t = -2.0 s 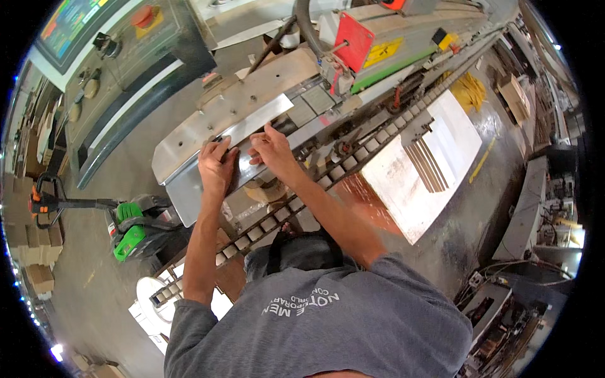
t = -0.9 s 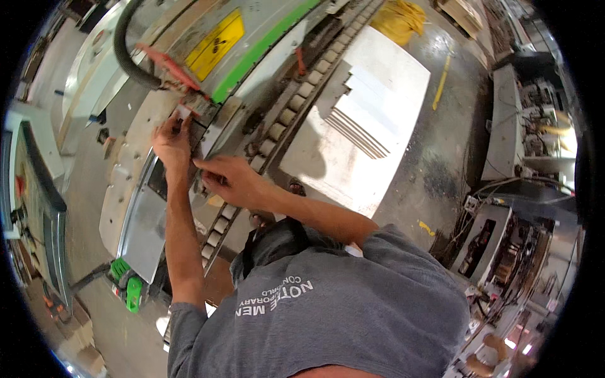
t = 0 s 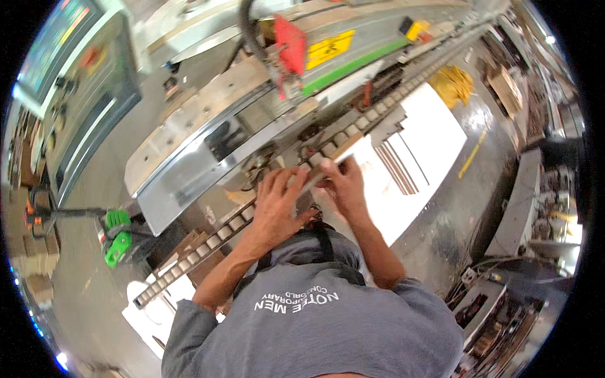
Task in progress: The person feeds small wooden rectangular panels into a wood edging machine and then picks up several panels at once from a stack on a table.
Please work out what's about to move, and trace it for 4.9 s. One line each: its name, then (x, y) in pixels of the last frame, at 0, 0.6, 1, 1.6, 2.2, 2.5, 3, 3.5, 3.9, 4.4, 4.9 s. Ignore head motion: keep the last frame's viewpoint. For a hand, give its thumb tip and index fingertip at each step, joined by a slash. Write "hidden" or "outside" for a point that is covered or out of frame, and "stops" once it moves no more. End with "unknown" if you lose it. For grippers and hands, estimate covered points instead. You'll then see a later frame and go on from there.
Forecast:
small white wooden panel: (329, 163) (213, 135) (211, 131) (214, 129) (251, 103) (262, 92) hidden hidden hidden hidden hidden
small white wooden panel: (409, 163) (409, 163) (409, 163) (409, 163) (409, 163) (409, 163) (399, 159) (340, 157) (203, 151) (189, 146) (193, 141)
left hand: (305, 208)/(299, 168) (206, 159)/(197, 142) (197, 160)/(190, 149) (199, 157)/(192, 148) (238, 124)/(234, 116) (257, 103)/(251, 95) (239, 139)/(236, 129) (300, 187)/(293, 157) (206, 173)/(198, 154) (183, 172)/(176, 160) (186, 167)/(180, 158)
right hand: (324, 159)/(327, 157) (218, 153)/(235, 134) (211, 151)/(228, 135) (212, 151)/(225, 133) (252, 114)/(255, 114) (283, 156)/(284, 133) (392, 170)/(404, 151) (349, 159)/(347, 155) (220, 168)/(219, 160) (196, 162)/(202, 154) (198, 158)/(208, 160)

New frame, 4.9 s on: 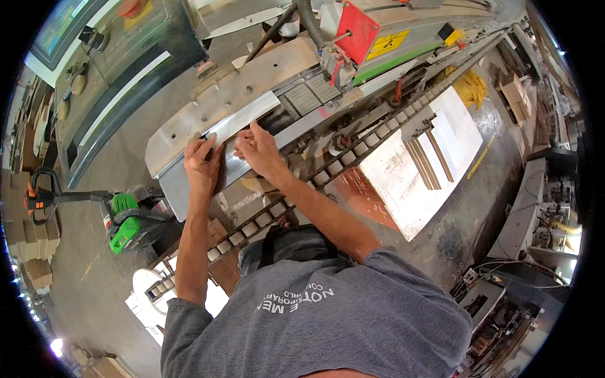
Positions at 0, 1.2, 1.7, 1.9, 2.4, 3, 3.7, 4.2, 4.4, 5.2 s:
small white wooden panel: (449, 151) (444, 145) (417, 146) (350, 139) (255, 114) (249, 112) (314, 77) hidden hidden hidden
small white wooden panel: hidden hidden hidden hidden (453, 141) (453, 141) (453, 141) (453, 141) (453, 145) (433, 125)
left hand: (220, 147)/(214, 137) (288, 109)/(284, 99) (347, 180)/(347, 147) (325, 180)/(330, 145) (236, 144)/(229, 126) (226, 143)/(222, 131) (289, 100)/(285, 94) (301, 100)/(300, 89) (290, 117)/(288, 108) (341, 164)/(339, 130)
right hand: (237, 138)/(246, 140) (436, 150)/(445, 135) (415, 146)/(411, 145) (339, 136)/(334, 141) (258, 138)/(269, 122) (246, 133)/(250, 128) (304, 97)/(305, 98) (433, 136)/(440, 125) (440, 141)/(451, 132) (418, 138)/(419, 139)

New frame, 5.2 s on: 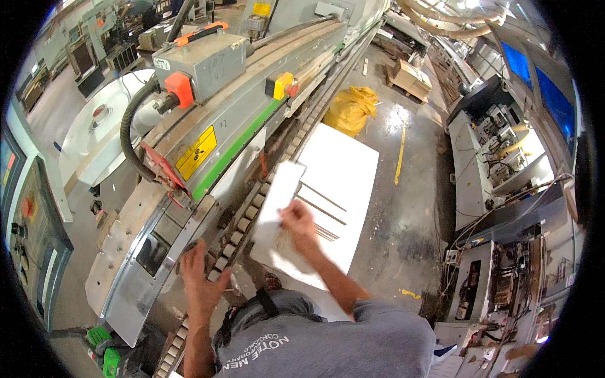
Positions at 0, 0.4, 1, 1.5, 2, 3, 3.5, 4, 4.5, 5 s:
small white wooden panel: (281, 197) (156, 258) (134, 252) (145, 233) (168, 201) hidden hidden hidden hidden hidden
small white wooden panel: hidden (322, 201) (322, 201) (322, 201) (322, 201) (247, 228) (144, 257) (136, 253) (146, 235) (169, 204)
left hand: (218, 268)/(200, 244) (161, 284)/(147, 267) (134, 280)/(127, 272) (145, 257)/(139, 252) (171, 214)/(167, 209) (236, 278)/(214, 248) (147, 279)/(134, 264) (134, 277)/(127, 271) (142, 260)/(136, 254) (171, 217)/(166, 211)
right hand: (281, 211)/(285, 210) (174, 270)/(173, 259) (144, 268)/(150, 251) (155, 244)/(157, 237) (194, 236)/(189, 223) (245, 227)/(242, 221) (151, 275)/(157, 254) (141, 273)/(145, 257) (149, 251)/(155, 245) (185, 237)/(186, 228)

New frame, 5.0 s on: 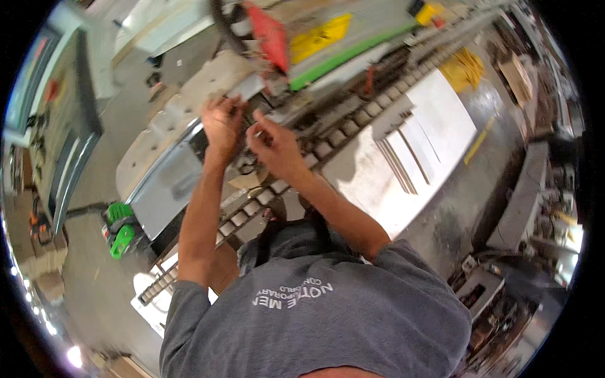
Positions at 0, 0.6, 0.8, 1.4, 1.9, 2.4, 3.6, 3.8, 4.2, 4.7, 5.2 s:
small white wooden panel: (405, 161) (401, 155) (403, 156) (236, 159) (183, 143) (184, 141) hidden hidden hidden hidden hidden
small white wooden panel: hidden hidden hidden (401, 162) (401, 162) (401, 162) (404, 161) (401, 156) (394, 155) (202, 153) (187, 137)
left hand: (243, 105)/(239, 97) (234, 135)/(232, 125) (241, 147)/(237, 137) (233, 185)/(222, 163) (176, 167)/(168, 157) (175, 165)/(170, 158) (241, 121)/(240, 111) (243, 144)/(242, 135) (283, 182)/(273, 161) (203, 175)/(188, 153) (180, 164)/(173, 154)
right hand: (256, 133)/(259, 122) (393, 161)/(402, 140) (400, 161)/(405, 146) (260, 144)/(258, 142) (191, 160)/(199, 146) (192, 155)/(200, 155) (382, 159)/(395, 141) (390, 158)/(400, 141) (396, 157)/(399, 148) (227, 154)/(227, 144) (195, 153)/(201, 140)

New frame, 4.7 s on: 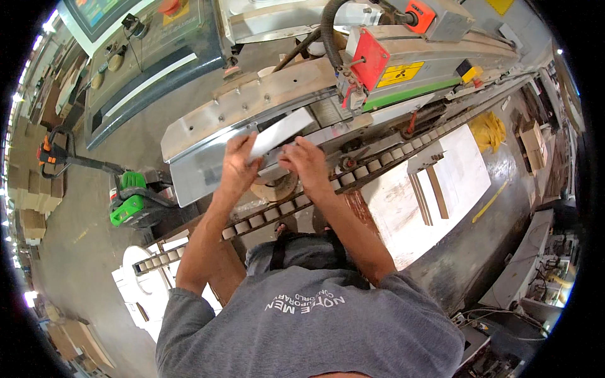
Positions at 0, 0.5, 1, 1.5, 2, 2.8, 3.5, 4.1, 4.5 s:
small white wooden panel: (278, 135) (263, 119) (275, 114) (323, 100) hidden hidden hidden hidden hidden
small white wooden panel: (428, 196) (428, 196) (428, 196) (428, 196) (428, 190) (419, 173) (257, 124) (270, 116) (312, 100)
left hand: (260, 160)/(256, 134) (239, 145)/(237, 132) (248, 139)/(247, 127) (299, 118)/(300, 109) (313, 118)/(313, 109) (334, 176)/(333, 148) (239, 147)/(235, 133) (243, 142)/(241, 129) (287, 122)/(286, 113)
right hand: (293, 147)/(292, 140) (260, 137)/(266, 130) (271, 132)/(273, 136) (321, 115)/(322, 116) (403, 188)/(415, 174) (424, 177)/(425, 174) (261, 146)/(265, 139) (266, 135)/(268, 137) (314, 112)/(313, 118)

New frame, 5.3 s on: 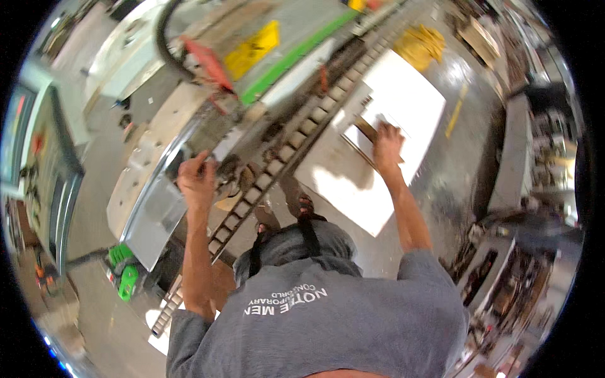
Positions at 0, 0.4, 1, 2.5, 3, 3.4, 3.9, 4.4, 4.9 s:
small white wooden panel: (386, 130) (354, 135) (165, 176) (210, 112) hidden hidden hidden hidden hidden
small white wooden panel: (370, 153) (370, 153) (370, 153) (370, 153) (365, 151) (304, 167) (172, 172) (165, 170) (166, 169)
left hand: (211, 161)/(207, 152) (250, 194)/(235, 170) (170, 196)/(159, 185) (212, 127)/(208, 118) (210, 154)/(206, 147) (260, 197)/(247, 169) (177, 193)/(169, 181) (163, 199)/(153, 191) (161, 196)/(154, 189)
right hand: (380, 141)/(382, 124) (343, 140)/(345, 139) (179, 188)/(185, 173) (230, 156)/(226, 135) (362, 156)/(368, 137) (309, 164)/(309, 157) (185, 186)/(190, 166) (171, 187)/(181, 167) (172, 186)/(180, 182)

